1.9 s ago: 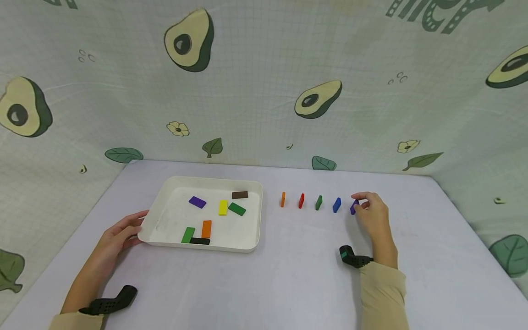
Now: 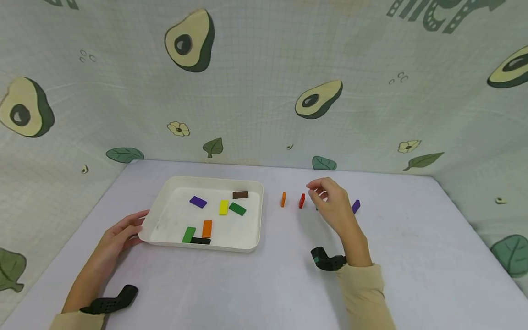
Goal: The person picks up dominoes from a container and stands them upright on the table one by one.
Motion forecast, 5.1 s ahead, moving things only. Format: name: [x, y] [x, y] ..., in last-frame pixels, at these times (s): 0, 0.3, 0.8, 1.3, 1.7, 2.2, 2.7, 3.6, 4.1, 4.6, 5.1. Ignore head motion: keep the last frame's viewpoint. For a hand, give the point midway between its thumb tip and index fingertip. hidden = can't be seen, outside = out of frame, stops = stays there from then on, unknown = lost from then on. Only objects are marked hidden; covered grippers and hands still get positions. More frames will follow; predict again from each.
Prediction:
black domino: [200, 241] [200, 241] [200, 241] [200, 241] [200, 241] [199, 241] [198, 241] [201, 241] [203, 242] [211, 240] [218, 238]
right hand: [312, 191] [291, 197] [261, 213] [221, 239] [206, 241] [199, 243] [204, 247] [201, 244] [205, 244] [213, 239] [223, 235]

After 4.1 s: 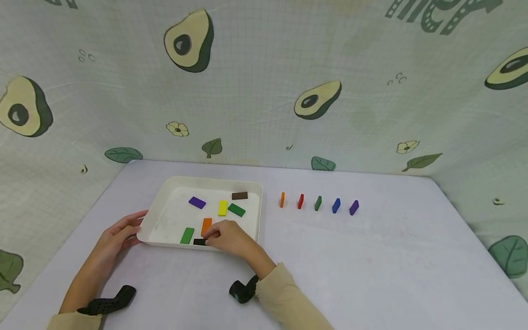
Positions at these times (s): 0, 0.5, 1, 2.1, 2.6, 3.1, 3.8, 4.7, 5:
black domino: [201, 242] [210, 240] [217, 238] [245, 222] [257, 213] [264, 205] [276, 194] [316, 189] [336, 187]
right hand: [203, 244] [212, 240] [222, 235] [250, 219] [261, 214] [268, 204] [283, 194] [327, 188] [349, 186]

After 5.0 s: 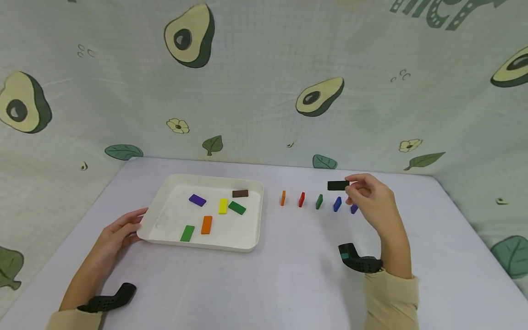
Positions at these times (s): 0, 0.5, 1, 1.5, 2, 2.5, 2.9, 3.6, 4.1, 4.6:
black domino: [338, 185] [362, 188] [377, 194] [375, 203] [373, 209] stops
right hand: [351, 184] [377, 186] [390, 193] [387, 201] [384, 208] [381, 206] [379, 205] [378, 205] [378, 202] [376, 196]

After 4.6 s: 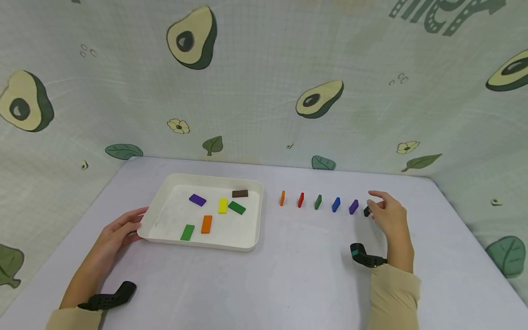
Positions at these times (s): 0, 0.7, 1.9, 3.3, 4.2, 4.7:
dark green domino: [237, 208] [237, 208] [237, 208] [234, 206] [233, 223] [230, 227]
right hand: [374, 197] [336, 188] [254, 215] [233, 219] [235, 226] [236, 230]

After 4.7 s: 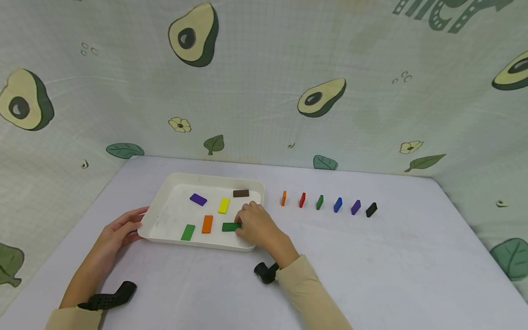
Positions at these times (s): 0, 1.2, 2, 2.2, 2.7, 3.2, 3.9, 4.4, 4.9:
dark green domino: [231, 226] [236, 221] [265, 207] [275, 203] [286, 205] [287, 212] [284, 217] stops
right hand: [237, 230] [237, 223] [269, 208] [278, 204] [289, 205] [290, 213] [284, 217] stops

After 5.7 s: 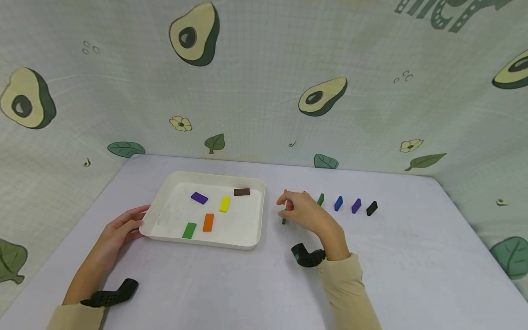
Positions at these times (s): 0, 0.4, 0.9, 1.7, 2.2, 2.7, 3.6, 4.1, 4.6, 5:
yellow domino: [224, 204] [224, 204] [224, 204] [224, 203] [224, 203] [224, 213] [224, 225] [230, 230] stops
right hand: [281, 213] [267, 215] [241, 225] [220, 221] [219, 224] [221, 229] [224, 229] [231, 231] [224, 238] [224, 239]

